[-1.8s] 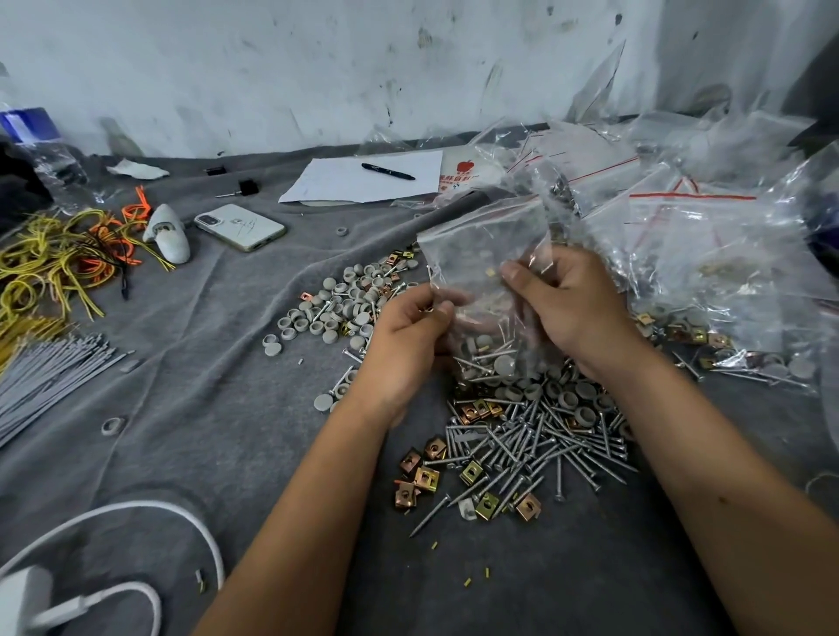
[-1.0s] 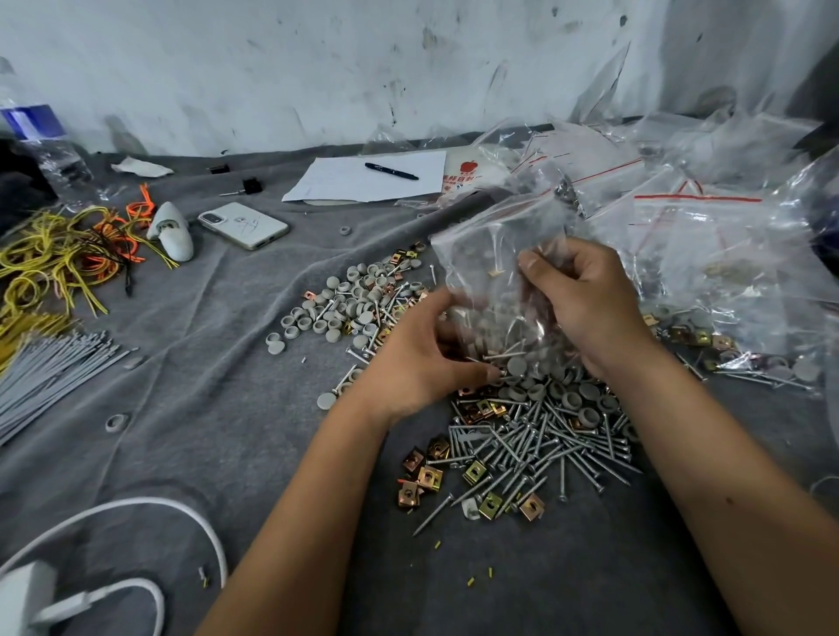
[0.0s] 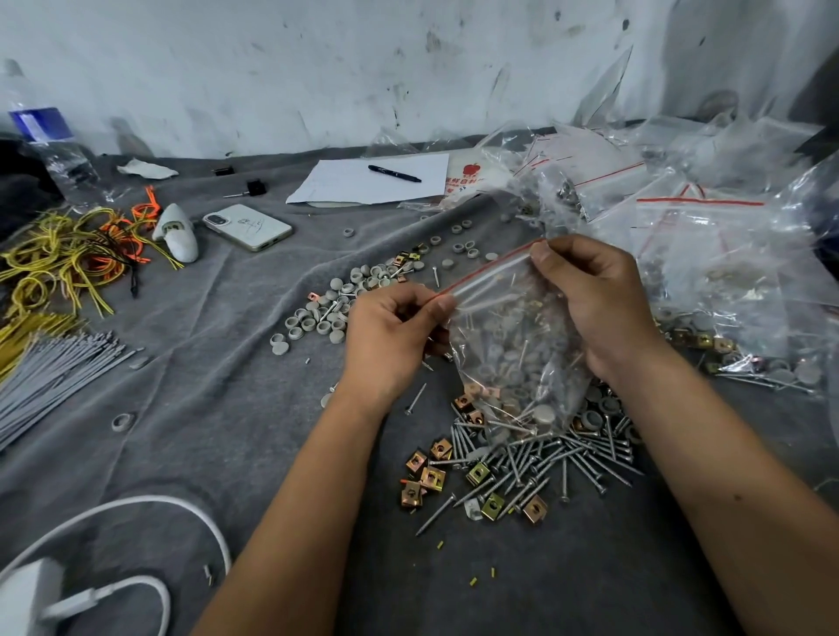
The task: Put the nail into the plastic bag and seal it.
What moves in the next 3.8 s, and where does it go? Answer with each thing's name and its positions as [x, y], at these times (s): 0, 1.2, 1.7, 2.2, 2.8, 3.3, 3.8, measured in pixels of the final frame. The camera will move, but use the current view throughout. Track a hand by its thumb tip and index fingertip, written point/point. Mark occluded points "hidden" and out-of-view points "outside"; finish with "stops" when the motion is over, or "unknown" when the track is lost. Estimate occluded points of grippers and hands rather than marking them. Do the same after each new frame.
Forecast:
filled clear zip bag with red stripe: [515, 341] [498, 374] [496, 370] [498, 355] [501, 350] stops
left hand: [444, 303]/[444, 317] [464, 316]/[457, 320] [465, 307]/[459, 314] [449, 309]/[448, 310] [441, 303]/[440, 307] [431, 299]/[427, 308] [445, 306]/[444, 313]
right hand: [535, 247]/[529, 251] [475, 301]/[469, 296] [476, 304]/[472, 300] [495, 281]/[493, 284] [515, 264]/[512, 266] [531, 257]/[527, 257] [520, 263]/[515, 262]

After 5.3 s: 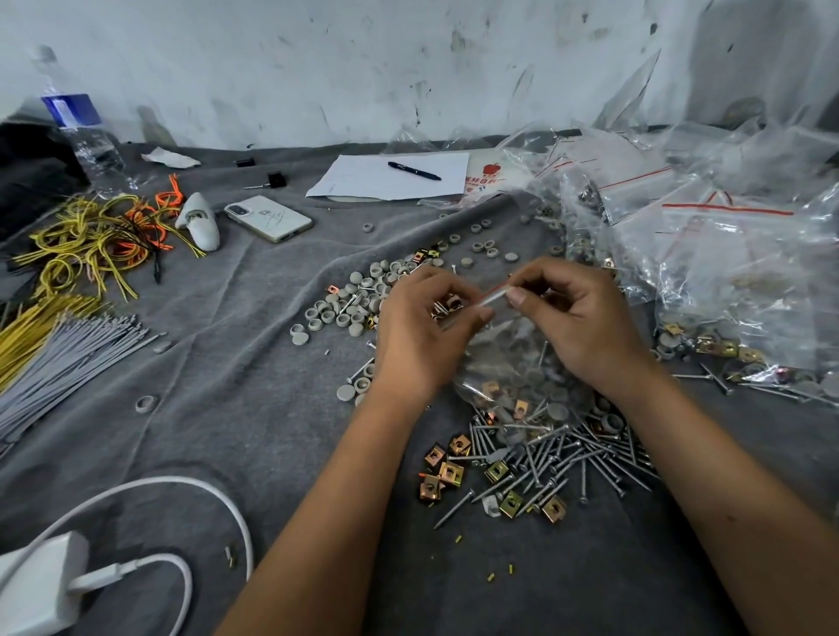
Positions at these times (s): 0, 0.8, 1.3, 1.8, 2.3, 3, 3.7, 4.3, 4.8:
filled clear zip bag with red stripe: [516, 367] [514, 376] [509, 370] [517, 337] [522, 326] [584, 247] [749, 263] [736, 275] [736, 275]
clear zip bag with red stripe: hidden hidden hidden hidden hidden outside outside outside [408, 305]
left hand: [482, 311]/[476, 307] [476, 305]/[478, 309] [471, 291]/[468, 297] [455, 289]/[451, 307] [444, 284]/[447, 288] [557, 303]/[536, 280] [832, 348]/[766, 277] [737, 290]/[707, 274] [325, 276]/[277, 266]
right hand: [506, 295]/[505, 294] [493, 315]/[488, 304] [496, 306]/[494, 308] [537, 267]/[532, 271] [552, 260]/[545, 268] [626, 234]/[620, 248] outside outside/[828, 228] [450, 284]/[453, 298]

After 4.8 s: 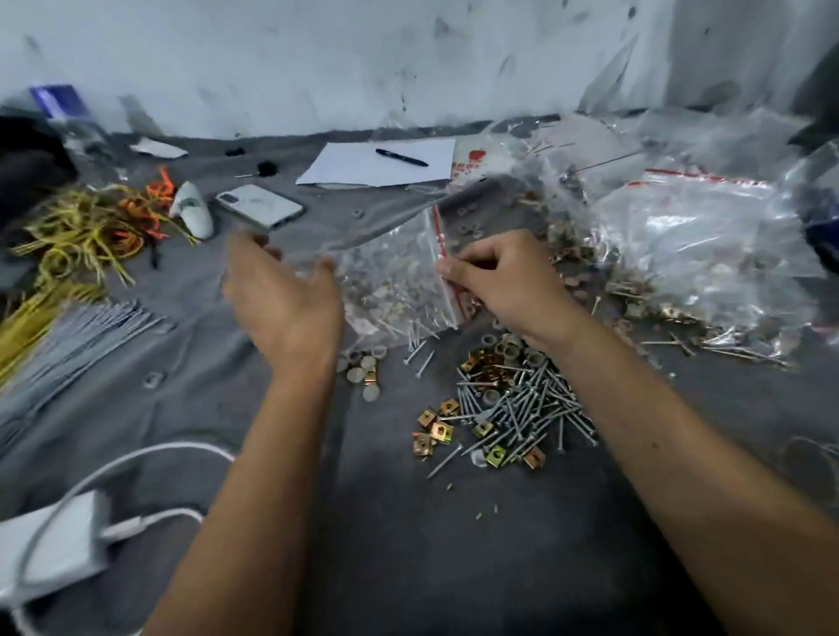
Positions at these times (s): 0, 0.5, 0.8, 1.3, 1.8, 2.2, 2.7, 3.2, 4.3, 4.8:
clear zip bag with red stripe: [396, 278] [375, 274] [392, 274] [385, 283] [377, 247] [360, 272] [375, 269] [385, 267] stops
left hand: [319, 259]/[273, 250] [431, 264]/[437, 293] [426, 280]/[430, 293] [432, 287]/[432, 297] [360, 267]/[359, 266] [388, 306]/[393, 292] [407, 283]/[405, 291] [376, 266]/[382, 277] [401, 278]/[413, 279] [392, 279]/[405, 280]
right hand: [436, 263]/[439, 276] [442, 282]/[462, 291] [448, 273]/[453, 281] [450, 286]/[458, 282] [431, 308]/[448, 288] [423, 350]/[430, 343] [441, 301]/[442, 289] [452, 274]/[453, 265] [435, 290]/[440, 282] [450, 306]/[461, 301]

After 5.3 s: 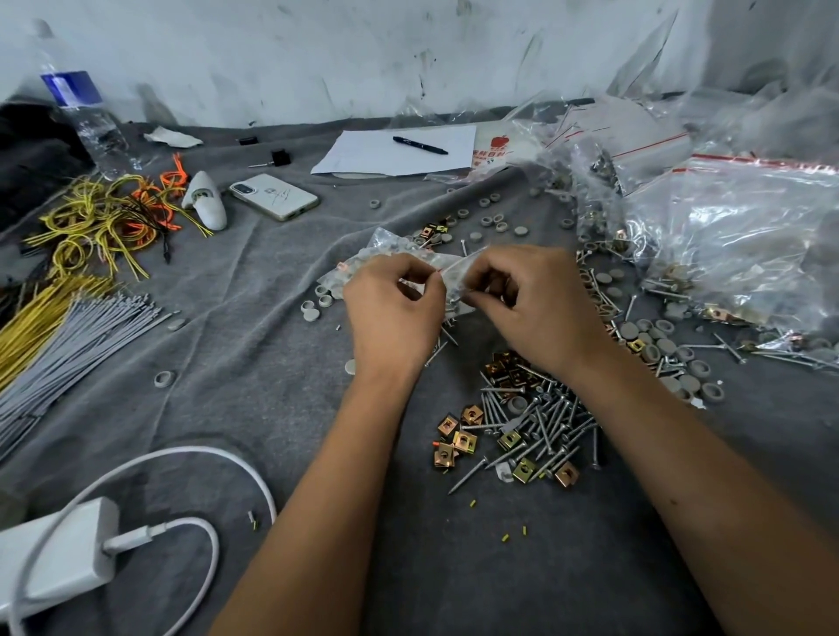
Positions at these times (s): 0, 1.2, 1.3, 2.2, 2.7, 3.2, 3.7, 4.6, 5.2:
left hand: [433, 275]/[442, 280] [401, 267]/[415, 268] [418, 273]/[431, 278] [383, 264]/[395, 264] [423, 275]/[430, 281] [424, 273]/[431, 279] [421, 270]/[430, 280] [422, 273]/[429, 284] [426, 275]/[432, 282]
right hand: [465, 296]/[470, 286] [478, 271]/[483, 270] [475, 273]/[477, 267] [435, 370]/[434, 348] [475, 256]/[470, 259] [466, 278]/[474, 267] [510, 409]/[487, 396] [532, 413]/[526, 391] [502, 332]/[509, 321]

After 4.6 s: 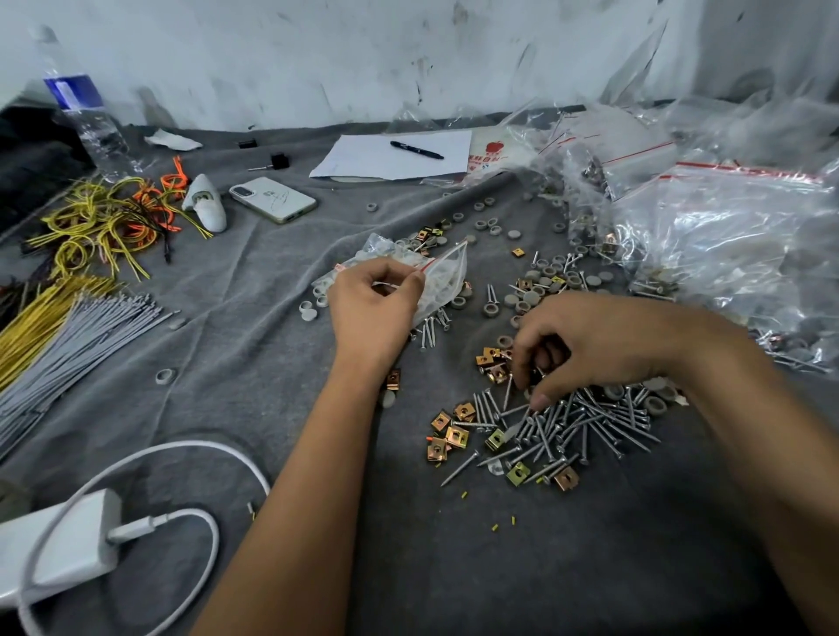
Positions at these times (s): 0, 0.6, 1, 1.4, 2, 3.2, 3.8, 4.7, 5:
clear zip bag with red stripe: [417, 269] [413, 271] [401, 270] [412, 270] [404, 271] [386, 264] [414, 271] [397, 271] [395, 269]
round grey plastic cap: hidden hidden hidden hidden [374, 365] hidden hidden [449, 280] hidden
left hand: [417, 275]/[424, 286] [421, 277]/[426, 284] [428, 282]/[432, 288] [402, 269]/[409, 276] [391, 272]/[394, 274] [368, 257]/[368, 259] [407, 267]/[408, 279] [431, 284]/[431, 291] [426, 282]/[427, 288]
right hand: [521, 410]/[516, 389] [493, 332]/[499, 321] [457, 287]/[459, 278] [425, 306]/[429, 295] [408, 322]/[423, 309] [374, 386]/[366, 371] [447, 336]/[458, 326] [457, 279]/[462, 270] [456, 284]/[457, 275]

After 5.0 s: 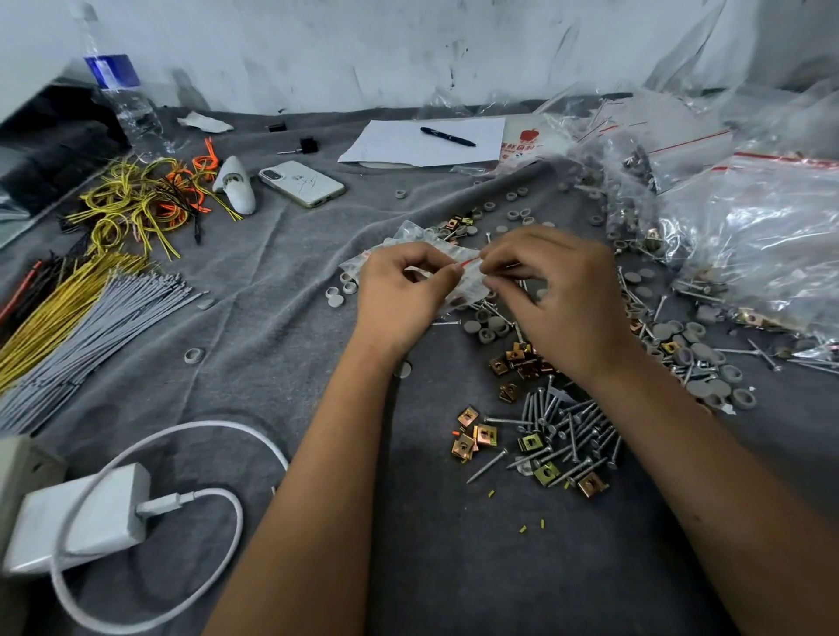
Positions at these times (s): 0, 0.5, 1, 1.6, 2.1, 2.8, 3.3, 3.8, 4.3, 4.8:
clear zip bag with red stripe: [426, 257] [438, 254] [422, 254] [446, 259] [436, 250] [430, 254] [454, 255] [457, 254] [458, 255] [464, 257]
left hand: [457, 271]/[459, 277] [425, 254]/[426, 266] [466, 274]/[467, 278] [445, 257]/[448, 265] [422, 244]/[427, 253] [471, 270]/[471, 280] [442, 250]/[446, 261] [443, 250]/[448, 261] [442, 252]/[448, 262] [449, 254]/[456, 263]
right hand: [490, 274]/[492, 265] [405, 385]/[388, 371] [480, 279]/[481, 270] [478, 288]/[495, 287] [501, 263]/[512, 252] [489, 282]/[493, 266] [518, 332]/[517, 325] [511, 323]/[509, 311] [539, 357]/[527, 341] [543, 284]/[534, 262]

